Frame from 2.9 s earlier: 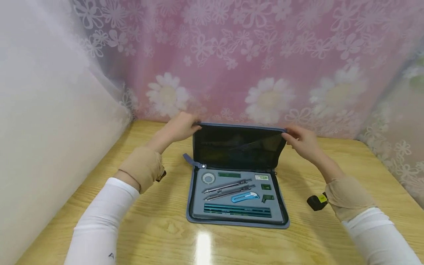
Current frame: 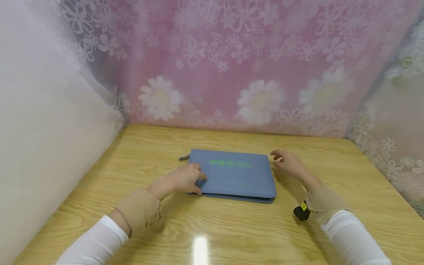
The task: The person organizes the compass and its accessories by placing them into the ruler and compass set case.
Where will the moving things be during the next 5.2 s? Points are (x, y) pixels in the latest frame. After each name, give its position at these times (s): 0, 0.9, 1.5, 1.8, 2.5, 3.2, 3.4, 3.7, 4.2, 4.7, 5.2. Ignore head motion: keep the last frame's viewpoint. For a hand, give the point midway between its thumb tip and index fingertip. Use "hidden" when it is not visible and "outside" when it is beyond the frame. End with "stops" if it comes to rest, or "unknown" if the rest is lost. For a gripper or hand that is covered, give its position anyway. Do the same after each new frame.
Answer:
right hand: (275, 158) (271, 158) (272, 161) (276, 165) (273, 163) (276, 172) (277, 175) (277, 178) (279, 187) (280, 197) (276, 205)

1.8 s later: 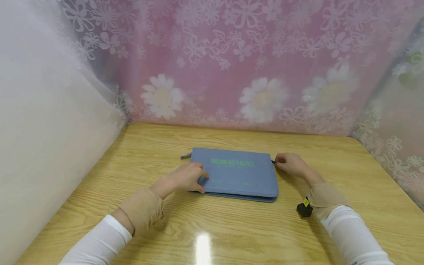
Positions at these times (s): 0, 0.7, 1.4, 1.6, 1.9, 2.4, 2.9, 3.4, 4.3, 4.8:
right hand: (279, 164) (276, 162) (279, 171) (279, 174) (280, 177) (282, 186) (282, 196) (279, 204) (268, 205) (255, 204)

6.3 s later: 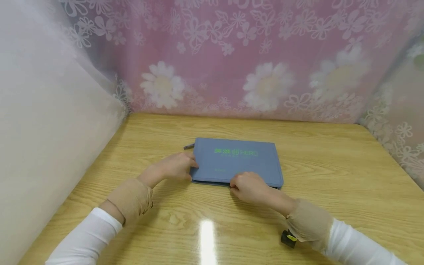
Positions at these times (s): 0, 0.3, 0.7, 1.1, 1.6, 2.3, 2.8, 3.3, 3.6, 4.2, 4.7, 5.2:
blue zippered compass set case: (237, 163) (237, 163) (237, 163) (237, 163) (237, 163) (238, 158) (239, 157) (238, 152) stops
left hand: (199, 173) (199, 173) (200, 174) (200, 173) (201, 168) (204, 152) (207, 163) (215, 171) stops
right hand: (238, 192) (234, 192) (232, 192) (229, 191) (224, 194) (260, 182) (268, 167) (268, 150) (267, 144) (266, 157) (269, 160) (273, 170)

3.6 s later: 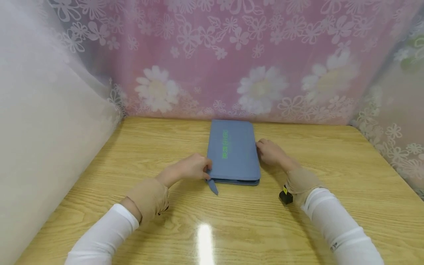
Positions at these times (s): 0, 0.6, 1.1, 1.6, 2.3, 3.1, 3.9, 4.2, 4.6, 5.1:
right hand: (261, 147) (261, 160) (264, 162) (267, 172) (267, 182) (259, 187) (248, 186) (245, 187) (243, 188) (235, 188)

